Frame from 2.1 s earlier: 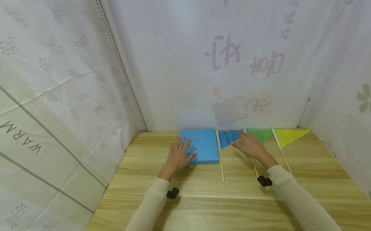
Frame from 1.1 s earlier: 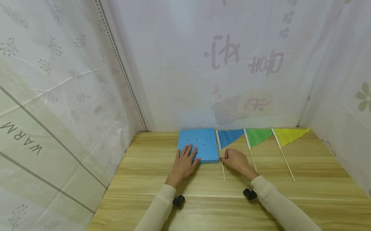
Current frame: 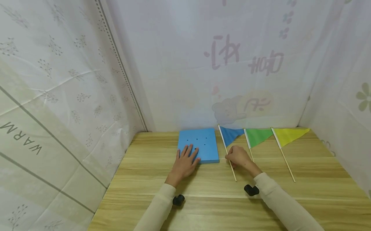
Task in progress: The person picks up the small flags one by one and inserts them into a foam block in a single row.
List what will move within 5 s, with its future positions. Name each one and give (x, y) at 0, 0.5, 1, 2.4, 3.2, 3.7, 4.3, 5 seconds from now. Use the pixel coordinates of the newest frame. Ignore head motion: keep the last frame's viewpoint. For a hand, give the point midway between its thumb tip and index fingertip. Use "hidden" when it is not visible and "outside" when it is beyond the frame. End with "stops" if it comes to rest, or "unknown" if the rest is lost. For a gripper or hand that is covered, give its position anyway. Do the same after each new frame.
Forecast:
blue pennant flag on a stick: (228, 135) (229, 132) (229, 127) (221, 104) (212, 106) (206, 105) (200, 102) (192, 104)
right hand: (225, 159) (224, 154) (225, 152) (214, 137) (207, 128) (200, 125) (193, 123) (184, 125)

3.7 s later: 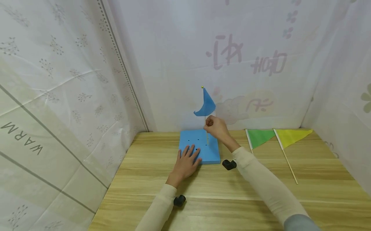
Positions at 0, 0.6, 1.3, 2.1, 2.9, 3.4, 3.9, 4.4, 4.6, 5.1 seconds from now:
blue pennant flag on a stick: (208, 105) (201, 103) (193, 104) (187, 111) stops
right hand: (201, 126) (194, 124) (185, 125) (181, 128) (184, 127) (205, 124) (229, 127) (247, 138) (249, 146) (250, 157)

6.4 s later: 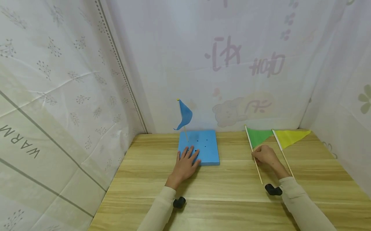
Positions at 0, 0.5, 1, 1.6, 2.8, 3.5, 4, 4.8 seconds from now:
green pennant flag on a stick: (255, 137) (254, 132) (251, 125) (247, 118) (230, 106) (221, 102) (212, 100) (203, 102)
right hand: (252, 158) (249, 152) (246, 148) (241, 144) (223, 134) (214, 130) (204, 127) (195, 123)

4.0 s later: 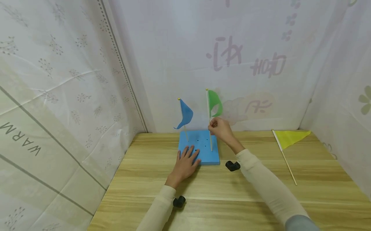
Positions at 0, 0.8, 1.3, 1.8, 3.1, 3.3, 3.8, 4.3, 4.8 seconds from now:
green pennant flag on a stick: (213, 100) (204, 102) (201, 103) (199, 107) stops
right hand: (205, 127) (195, 123) (191, 122) (190, 125) (212, 125) (221, 126) (244, 129) (265, 137) (280, 148)

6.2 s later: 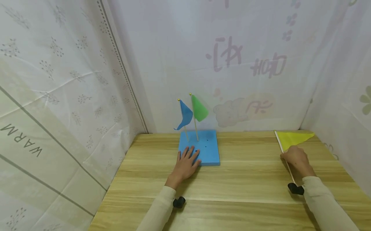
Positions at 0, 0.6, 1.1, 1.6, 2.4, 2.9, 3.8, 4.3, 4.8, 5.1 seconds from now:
yellow pennant flag on a stick: (288, 140) (291, 141) (288, 137) (283, 131) (279, 116) (274, 109) (263, 102) (255, 99) (245, 99) (239, 99)
right hand: (284, 159) (282, 160) (279, 156) (278, 151) (270, 140) (265, 135) (252, 130) (243, 127) (234, 125) (228, 125)

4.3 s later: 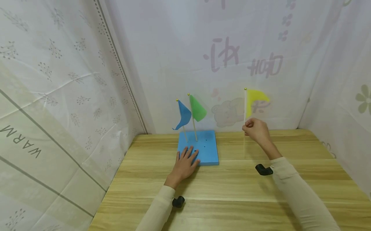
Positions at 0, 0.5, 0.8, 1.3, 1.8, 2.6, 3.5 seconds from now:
yellow pennant flag on a stick: (252, 99) (242, 99) (236, 98) (226, 98) (218, 98) (211, 99) (208, 102)
right hand: (241, 127) (232, 125) (226, 124) (216, 123) (209, 123) (201, 122) (200, 128)

